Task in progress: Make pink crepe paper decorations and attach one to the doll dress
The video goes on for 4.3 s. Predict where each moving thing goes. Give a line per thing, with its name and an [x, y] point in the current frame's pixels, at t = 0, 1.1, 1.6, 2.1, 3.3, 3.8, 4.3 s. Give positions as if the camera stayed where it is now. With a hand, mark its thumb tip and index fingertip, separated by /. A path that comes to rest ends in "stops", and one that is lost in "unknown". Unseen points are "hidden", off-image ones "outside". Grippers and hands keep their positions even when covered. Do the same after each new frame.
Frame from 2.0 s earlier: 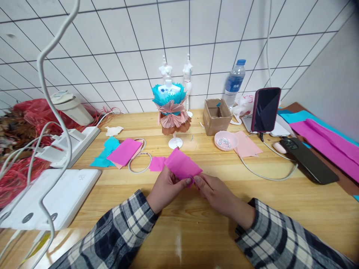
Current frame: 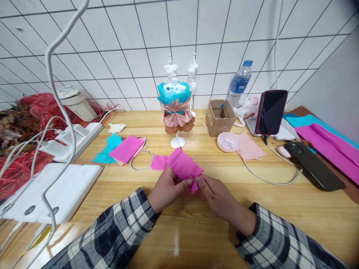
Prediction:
left hand: [196, 180]/[190, 172] [193, 178]/[187, 164] [192, 176]/[187, 162] [189, 173]/[182, 158] [194, 178]/[187, 162] [194, 178]/[187, 161] [189, 174]/[185, 160]

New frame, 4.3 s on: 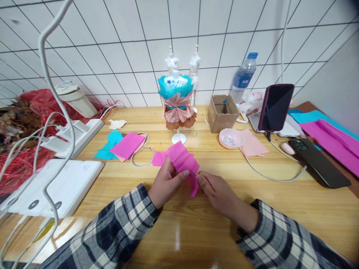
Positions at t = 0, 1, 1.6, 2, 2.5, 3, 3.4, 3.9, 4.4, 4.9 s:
pink crepe paper piece: [183, 161] [183, 162] [186, 165] [185, 165] [186, 162] [190, 164] stops
left hand: [190, 170]/[186, 156] [194, 174]/[188, 158] [196, 179]/[192, 164] [196, 177]/[192, 158] [194, 170]/[178, 142] [194, 172]/[182, 144] [194, 171]/[181, 145] [196, 173]/[183, 145] [192, 168]/[182, 146] [195, 171]/[184, 147]

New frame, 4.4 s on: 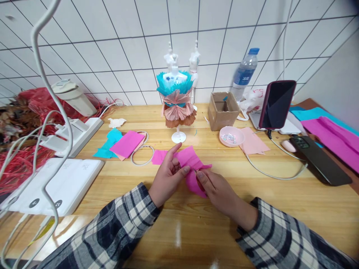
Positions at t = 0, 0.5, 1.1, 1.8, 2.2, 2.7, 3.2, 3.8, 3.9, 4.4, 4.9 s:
left hand: [192, 166]/[182, 145] [195, 169]/[183, 145] [193, 167]/[179, 143] [190, 165]/[176, 142] [189, 164]/[175, 141] [189, 164]/[175, 142] [196, 171]/[181, 144] [195, 170]/[179, 144] [195, 169]/[179, 144] [192, 167]/[179, 144] [194, 169]/[182, 145]

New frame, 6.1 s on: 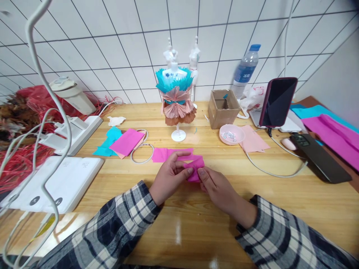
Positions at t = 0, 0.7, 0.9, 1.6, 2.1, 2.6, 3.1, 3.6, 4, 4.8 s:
pink crepe paper piece: [194, 167] [195, 165] [195, 166] [196, 165] [197, 167] [196, 167] [196, 168] [183, 157] [182, 171] [167, 163]
narrow pink crepe paper strip: hidden hidden hidden hidden hidden hidden hidden [194, 167] [200, 175] [191, 186]
black thread snips: hidden hidden hidden hidden hidden hidden hidden [205, 162] [213, 164] [203, 158]
left hand: [197, 169]/[191, 155] [195, 166]/[189, 168] [196, 167]/[190, 170] [194, 164]/[190, 171] [197, 167]/[196, 171] [197, 168]/[196, 171] [197, 167]/[195, 172] [180, 155]/[180, 159] [186, 160]/[185, 165] [154, 148]/[152, 147]
right hand: [198, 169]/[201, 185] [199, 169]/[201, 183] [199, 168]/[201, 183] [199, 168]/[201, 184] [199, 168]/[199, 181] [200, 168]/[200, 182] [198, 168]/[201, 182] [205, 162]/[201, 169] [200, 168]/[201, 168] [194, 158]/[193, 158]

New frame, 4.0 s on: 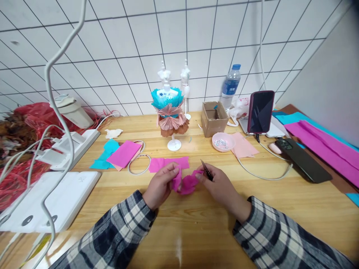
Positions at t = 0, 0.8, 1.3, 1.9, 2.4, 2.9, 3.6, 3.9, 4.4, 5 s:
pink crepe paper piece: [177, 179] [163, 175] [161, 172] [169, 170] stops
narrow pink crepe paper strip: [191, 182] [184, 190] [191, 165] stops
black thread snips: [207, 171] [197, 166] [200, 150] [200, 162] [208, 160] [222, 165] stops
thin white tape roll: [140, 164] [138, 161] [137, 159] [137, 149] [170, 164] [195, 180] [194, 180] [192, 178] [195, 179] [190, 181]
left hand: [181, 169]/[180, 174] [151, 159]/[149, 158] [148, 162]/[147, 162] [138, 150]/[136, 139] [175, 174]/[168, 162] [189, 192]/[186, 180] [188, 193]/[196, 188] [182, 186]/[193, 184] [185, 192]/[194, 190] [182, 191]/[190, 196]
right hand: [195, 175]/[196, 176] [189, 166]/[189, 167] [196, 154]/[196, 145] [200, 165]/[198, 158] [208, 163]/[206, 158] [200, 170]/[191, 159] [198, 170]/[201, 168] [197, 171]/[200, 165] [204, 167]/[203, 169] [199, 173]/[190, 163]

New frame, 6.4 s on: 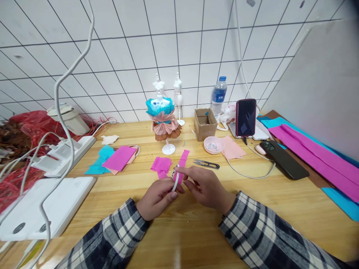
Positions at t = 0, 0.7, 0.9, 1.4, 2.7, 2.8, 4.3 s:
thin white tape roll: [176, 179] [181, 180] [181, 177] [178, 174] [174, 170] stops
left hand: [178, 194]/[182, 194] [170, 191]/[176, 199] [169, 190]/[177, 197] [169, 187]/[175, 195] [179, 185]/[180, 187] stops
right hand: [188, 182]/[177, 170] [191, 172]/[190, 178] [193, 169]/[191, 177] [188, 171]/[184, 165] [182, 181]/[189, 167] [182, 181]/[189, 165] [187, 172]/[189, 173]

